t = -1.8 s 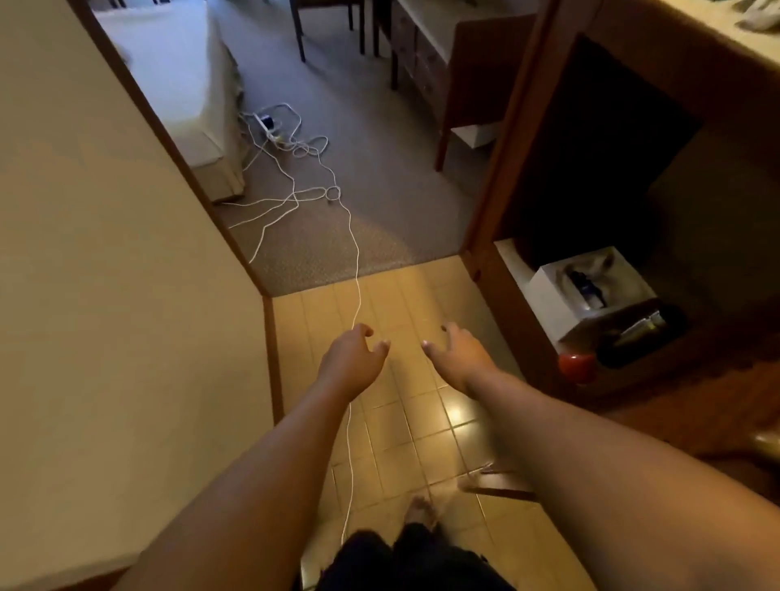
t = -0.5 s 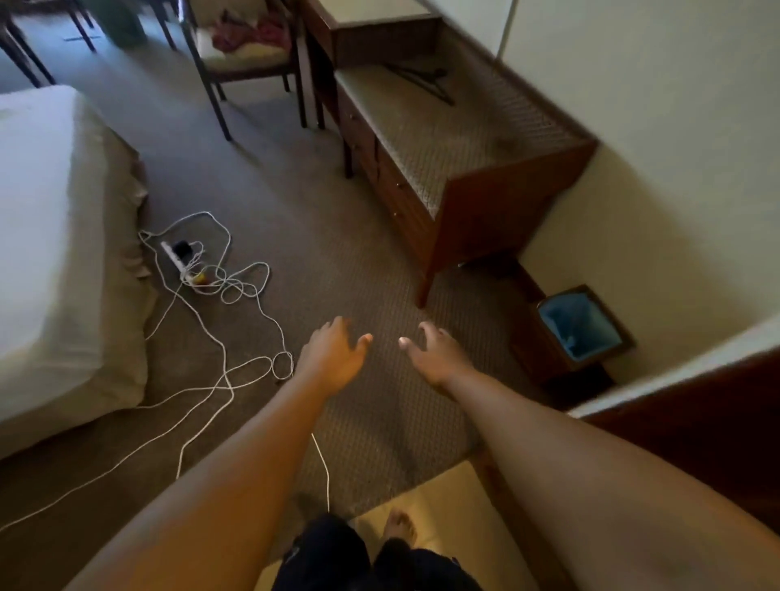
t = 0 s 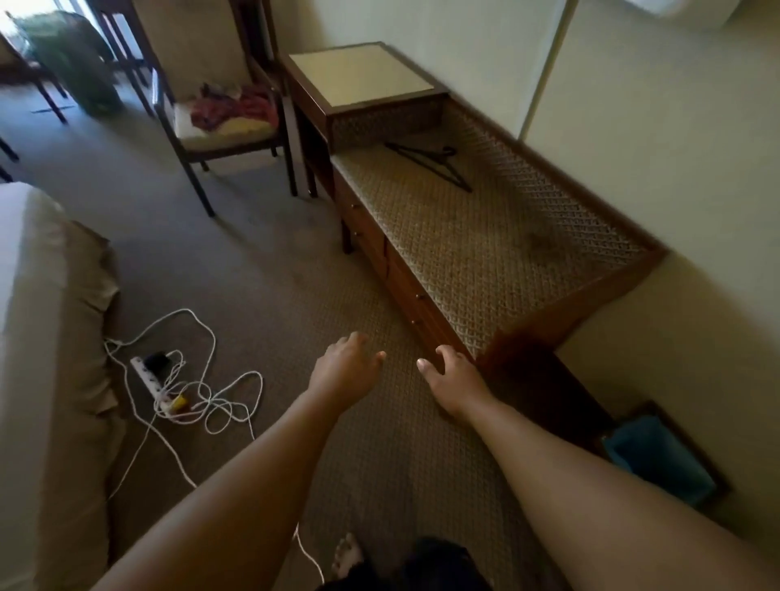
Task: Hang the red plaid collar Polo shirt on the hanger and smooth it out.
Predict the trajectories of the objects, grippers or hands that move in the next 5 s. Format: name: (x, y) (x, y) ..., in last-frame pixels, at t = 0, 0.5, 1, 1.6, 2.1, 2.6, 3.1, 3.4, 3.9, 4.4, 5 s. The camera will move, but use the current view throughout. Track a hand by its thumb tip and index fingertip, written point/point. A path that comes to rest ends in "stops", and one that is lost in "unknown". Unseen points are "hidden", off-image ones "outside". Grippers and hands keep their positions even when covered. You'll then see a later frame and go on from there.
black plastic hanger: (433, 162) (433, 162) (433, 162) (434, 158) (438, 176) (430, 157) (385, 100) (346, 78) (320, 62) (337, 54) (361, 56)
left hand: (383, 351)/(363, 332) (386, 182)/(377, 182) (405, 117)/(399, 120) (410, 131)/(410, 132) (413, 151)/(417, 150) (404, 127)/(407, 127) (351, 74)/(353, 75) (308, 57)/(311, 56) (285, 42)/(289, 40) (310, 31)/(314, 33) (343, 33)/(348, 35)
right hand: (419, 357)/(436, 343) (410, 194)/(424, 198) (426, 133)/(438, 142) (443, 148)/(454, 158) (450, 171)/(458, 172) (447, 152)/(448, 153) (405, 85)/(408, 85) (362, 63)/(365, 63) (330, 49)/(333, 50) (345, 42)/(348, 44) (362, 48)/(363, 50)

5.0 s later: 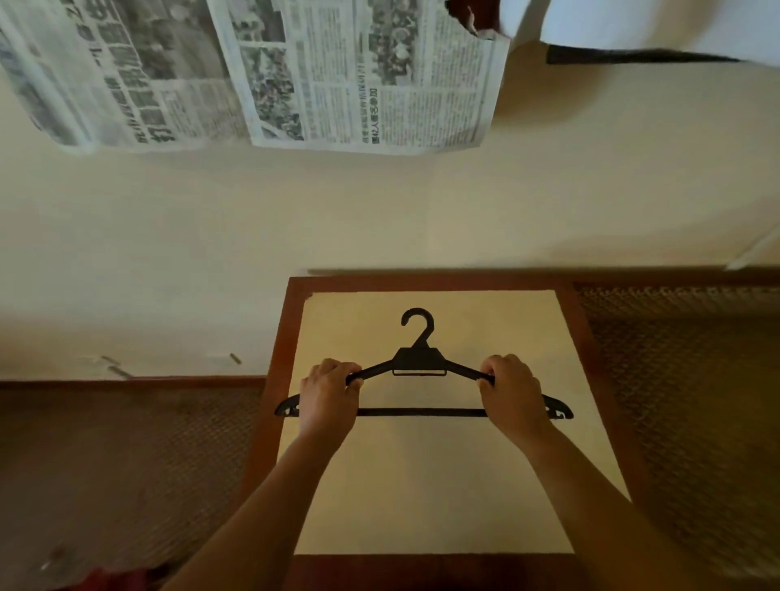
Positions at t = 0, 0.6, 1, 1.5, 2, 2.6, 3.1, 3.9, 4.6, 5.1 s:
black plastic hanger: (419, 367) (424, 336) (424, 326) (425, 315) (422, 293) stops
red polo shirt with plaid collar: (110, 581) (110, 581) (110, 581) (110, 581) (110, 581) (110, 581) (110, 581) outside outside outside
left hand: (357, 374)/(358, 365) (372, 333)/(371, 328) (374, 321)/(374, 314) (371, 313)/(375, 302) (368, 347)/(353, 328) (263, 468)/(240, 455) outside outside outside outside
right hand: (481, 372)/(482, 374) (473, 333)/(476, 332) (470, 323)/(473, 320) (471, 312)/(471, 307) (433, 336)/(440, 316) (311, 439)/(311, 401) outside outside outside outside

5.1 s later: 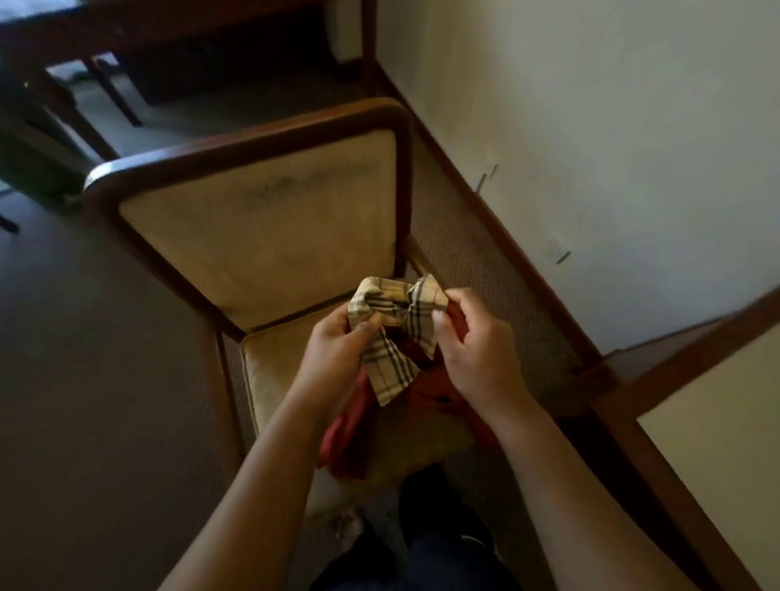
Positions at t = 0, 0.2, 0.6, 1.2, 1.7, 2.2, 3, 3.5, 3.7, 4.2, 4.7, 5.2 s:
red polo shirt with plaid collar: (408, 378) (473, 404) (694, 518) outside outside outside outside (755, 514) (752, 510) (740, 509) outside (768, 519)
left hand: (376, 316)/(388, 302) (455, 312)/(472, 321) outside outside outside outside outside outside outside outside outside outside
right hand: (438, 307)/(435, 290) (591, 351)/(589, 328) outside outside outside outside outside outside outside outside outside outside

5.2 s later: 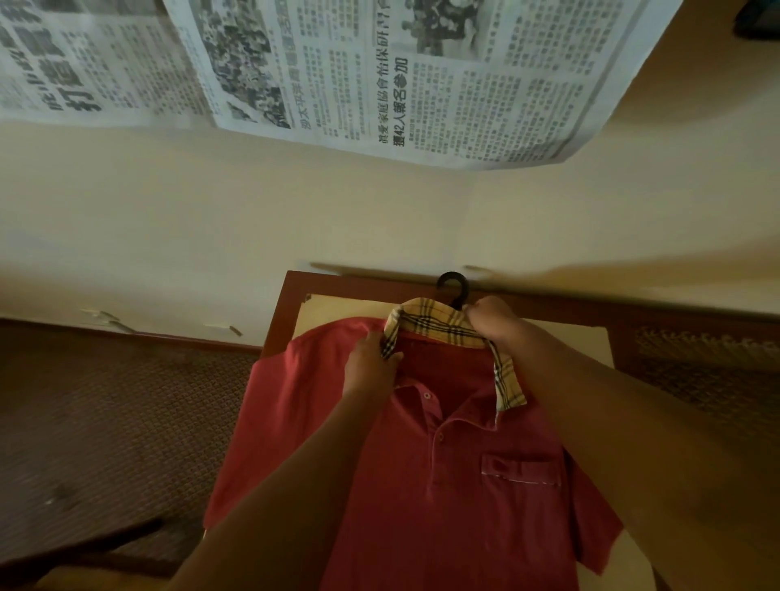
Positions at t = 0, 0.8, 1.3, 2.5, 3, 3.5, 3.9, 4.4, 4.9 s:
black plastic hanger: (455, 295) (551, 269) (519, 309) (431, 322) (429, 324) (414, 336) (408, 346) (423, 329) (429, 324)
red polo shirt with plaid collar: (427, 481) (438, 491) (440, 496) (439, 480) (434, 483) (438, 494) (442, 504) (444, 493) (436, 484)
left hand: (395, 350)/(389, 339) (372, 320)/(386, 342) (382, 314)/(392, 337) (460, 368)/(477, 349) (455, 362)/(466, 354) (434, 375)/(443, 364) (421, 385)/(430, 379) (441, 374)/(451, 363) (419, 338)/(412, 319)
right hand: (466, 306)/(469, 314) (599, 282)/(591, 264) (566, 315)/(554, 300) (474, 399)/(503, 378) (531, 381)/(520, 388) (539, 393)/(534, 378) (531, 381)/(538, 385) (505, 356)/(504, 363) (481, 327)/(486, 351)

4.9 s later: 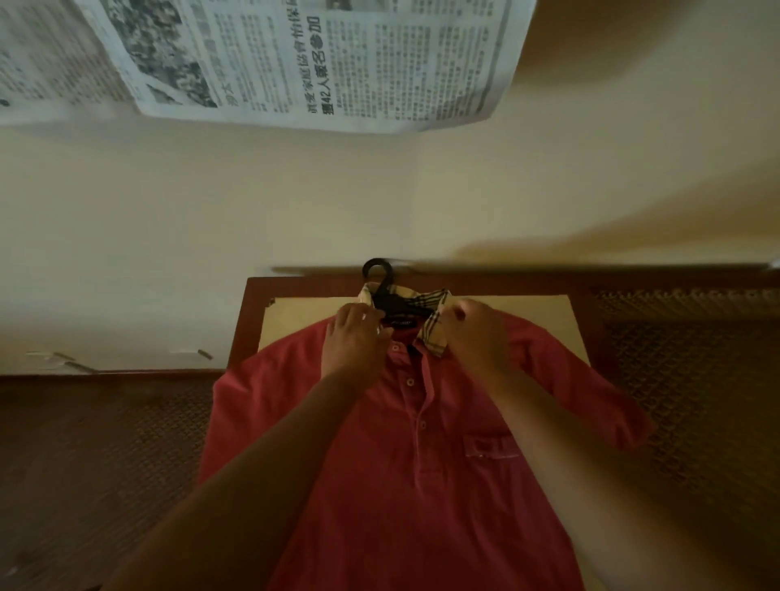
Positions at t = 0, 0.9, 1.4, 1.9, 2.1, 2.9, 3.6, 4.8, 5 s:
black plastic hanger: (392, 306) (391, 304) (396, 307) (393, 309) (391, 309) (419, 325) stops
red polo shirt with plaid collar: (420, 469) (419, 451) (422, 455) (424, 456) (424, 458) (416, 499) (423, 506) (440, 510) (434, 511)
left hand: (387, 325)/(379, 309) (341, 297)/(342, 307) (377, 300)/(353, 291) (347, 306)/(350, 301) (348, 308)/(349, 306) (389, 401)/(355, 367) (386, 415)/(367, 372) (401, 441)/(393, 412) (401, 428)/(405, 414)
right hand: (446, 306)/(454, 327) (438, 291)/(437, 300) (416, 288)/(426, 302) (415, 286)/(424, 299) (422, 290)/(420, 298) (410, 344)/(393, 306) (547, 434)/(576, 407) (443, 455)/(450, 440) (416, 431)/(437, 425)

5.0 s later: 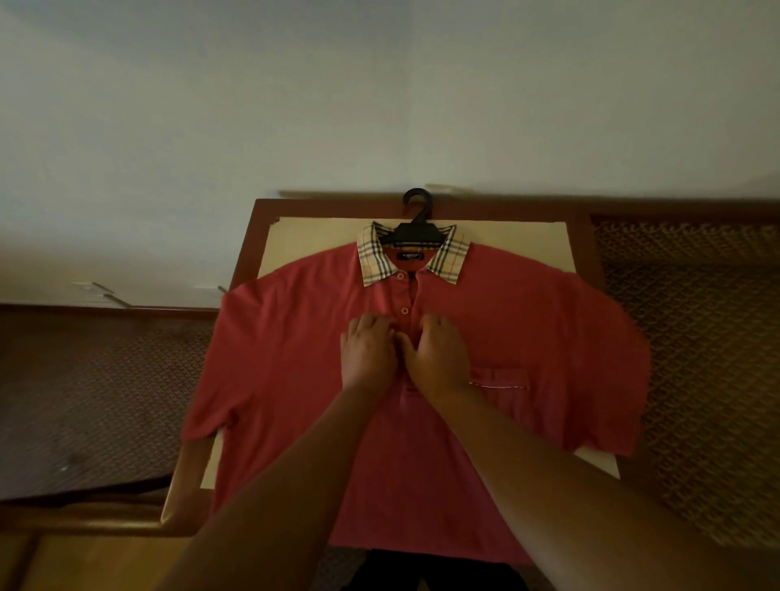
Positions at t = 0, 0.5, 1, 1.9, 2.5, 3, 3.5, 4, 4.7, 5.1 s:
red polo shirt with plaid collar: (412, 402) (413, 394) (413, 392) (410, 394) (411, 394) (411, 393) (413, 388) (414, 377) (413, 369) (414, 370)
left hand: (386, 328)/(392, 319) (404, 306)/(403, 306) (400, 310)/(408, 315) (407, 311)/(415, 317) (405, 309)/(414, 314) (403, 312)/(410, 312) (392, 304)/(400, 301) (401, 276)/(401, 268) (408, 270)/(412, 271) (407, 275)/(416, 277)
right hand: (400, 331)/(421, 330) (425, 314)/(422, 316) (427, 309)/(425, 312) (421, 310)/(415, 310) (416, 315)/(414, 314) (421, 319)/(413, 317) (438, 303)/(430, 309) (427, 274)/(435, 271) (426, 272)/(420, 271) (421, 273)/(417, 269)

